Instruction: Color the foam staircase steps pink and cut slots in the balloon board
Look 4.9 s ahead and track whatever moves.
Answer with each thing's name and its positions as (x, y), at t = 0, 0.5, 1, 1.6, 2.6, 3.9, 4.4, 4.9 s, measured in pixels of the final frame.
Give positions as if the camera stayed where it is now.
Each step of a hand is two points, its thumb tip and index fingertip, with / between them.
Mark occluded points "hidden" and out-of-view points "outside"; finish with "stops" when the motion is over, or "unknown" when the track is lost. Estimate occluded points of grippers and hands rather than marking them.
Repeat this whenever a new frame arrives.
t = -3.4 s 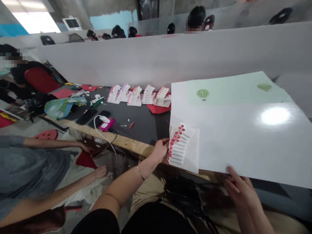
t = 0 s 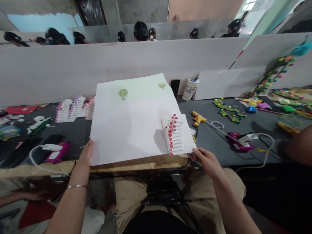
white board with green balloon print: (134, 120) (134, 129) (131, 133) (127, 128) (129, 129) (131, 130) (130, 129) (137, 110)
white foam staircase with red-pink dots: (176, 135) (170, 143) (166, 141) (167, 143) (159, 144) (153, 150) (150, 157) (157, 153)
right hand: (192, 150)/(190, 154) (189, 155)/(185, 158) (183, 154)/(179, 156) (179, 159)/(182, 161) unknown

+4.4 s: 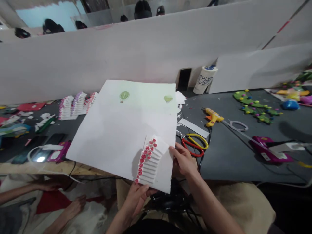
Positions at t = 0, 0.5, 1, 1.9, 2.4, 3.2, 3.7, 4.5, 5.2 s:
white board with green balloon print: (129, 130) (138, 107) (134, 109) (128, 135) (113, 132) (124, 133) (113, 134) (115, 137) (118, 136)
white foam staircase with red-pink dots: (151, 162) (160, 158) (165, 150) (146, 163) (137, 164) (139, 162) (130, 162) (132, 166) (134, 166)
red-pink marker pen: hidden hidden hidden hidden hidden (167, 98) (167, 98) (174, 104) (173, 107)
left hand: (148, 185)/(149, 175) (152, 180)/(151, 171) (146, 177)/(153, 166) (147, 183)/(148, 178) (137, 183)/(135, 175) (141, 180)/(139, 178) (135, 179)/(133, 177) (135, 183)/(134, 178) (136, 184)/(136, 181)
right hand: (169, 146)/(166, 144) (171, 149)/(173, 144) (173, 148)/(176, 148) (162, 149)/(162, 147) (155, 149)/(154, 148) (155, 144)/(157, 145) (168, 110)/(165, 111) (177, 109)/(176, 109) (175, 109)/(178, 111)

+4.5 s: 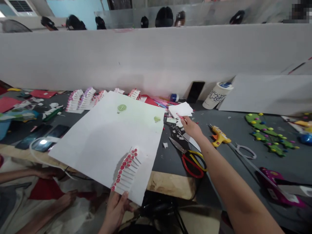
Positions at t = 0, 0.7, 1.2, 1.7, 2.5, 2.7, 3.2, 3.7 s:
white board with green balloon print: (116, 140) (119, 140) (121, 142) (125, 139) (124, 137) (124, 136) (123, 136) (124, 139)
white foam staircase with red-pink dots: (128, 172) (130, 174) (132, 173) (138, 174) (133, 170) (133, 169) (132, 169) (134, 170)
red-pink marker pen: (181, 118) (180, 121) (182, 122) (144, 155) (155, 153) (157, 153) (157, 152) (152, 153)
left hand: (128, 193)/(128, 185) (129, 194)/(129, 190) (131, 195)/(130, 190) (132, 196)/(135, 190) (131, 191)/(131, 186) (132, 190)/(131, 184) (131, 190)/(130, 180) (136, 194)/(132, 185)
right hand: (182, 121)/(182, 120) (181, 120)/(183, 122) (181, 124)/(185, 119) (152, 154)/(149, 152) (151, 152)/(148, 152) (151, 153)/(150, 152) (151, 153)/(150, 153) (152, 154)/(151, 154)

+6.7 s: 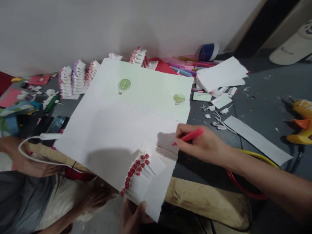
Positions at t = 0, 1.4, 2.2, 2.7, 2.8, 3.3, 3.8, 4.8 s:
white board with green balloon print: (129, 130) (115, 130) (116, 126) (114, 133) (105, 135) (133, 128) (124, 128) (145, 85)
white foam staircase with red-pink dots: (144, 175) (138, 184) (142, 185) (139, 189) (137, 193) (179, 205) (186, 233) hidden
red-pink marker pen: (189, 136) (121, 167) (123, 165) (156, 122) (170, 105) outside (289, 171) (196, 107)
left hand: (147, 200)/(143, 192) (144, 208)/(152, 188) (145, 206)/(152, 190) (147, 212)/(149, 200) (147, 212)/(146, 198) (179, 195)/(176, 185) (164, 191)/(172, 195) (114, 193)/outside
right hand: (173, 142)/(179, 145) (130, 165)/(136, 167) (132, 164)/(136, 166) unknown

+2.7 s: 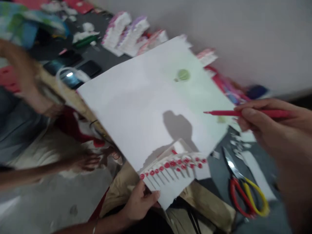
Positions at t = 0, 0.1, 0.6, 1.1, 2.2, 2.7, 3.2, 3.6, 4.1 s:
white board with green balloon print: (156, 110) (145, 108) (179, 110) (178, 104) (232, 80) (243, 80) (253, 32) (173, 58) (191, 101)
white foam staircase with red-pink dots: (173, 172) (175, 176) outside hidden hidden hidden hidden hidden hidden
red-pink marker pen: (266, 126) (304, 119) outside (295, 203) (238, 127) (249, 134) (249, 134) (277, 131) (262, 121)
left hand: (160, 193)/(157, 183) (159, 193)/(154, 181) (199, 190)/(194, 181) (192, 182)/(198, 188) (246, 170)/(289, 205) unknown

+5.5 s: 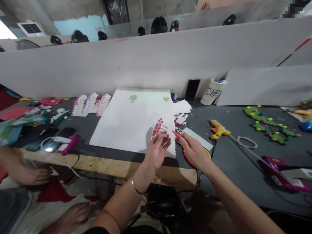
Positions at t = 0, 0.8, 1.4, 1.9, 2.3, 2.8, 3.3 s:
white foam staircase with red-pink dots: (160, 132) (160, 132) (160, 132) (154, 137) (153, 138) (150, 142) (174, 123)
red-pink marker pen: (177, 136) (172, 142) (183, 111) stops
left hand: (163, 132)/(165, 133) (167, 139)/(167, 136) (146, 149)/(142, 140) (141, 151)/(141, 141) (142, 154)/(145, 142) (143, 155)/(145, 142) (141, 154)/(141, 144)
right hand: (179, 138)/(176, 143) (177, 145)/(174, 148) (175, 125)/(175, 125) (172, 132)/(174, 130) (169, 135)/(171, 125) (171, 137)/(173, 132) (198, 120)/(200, 121)

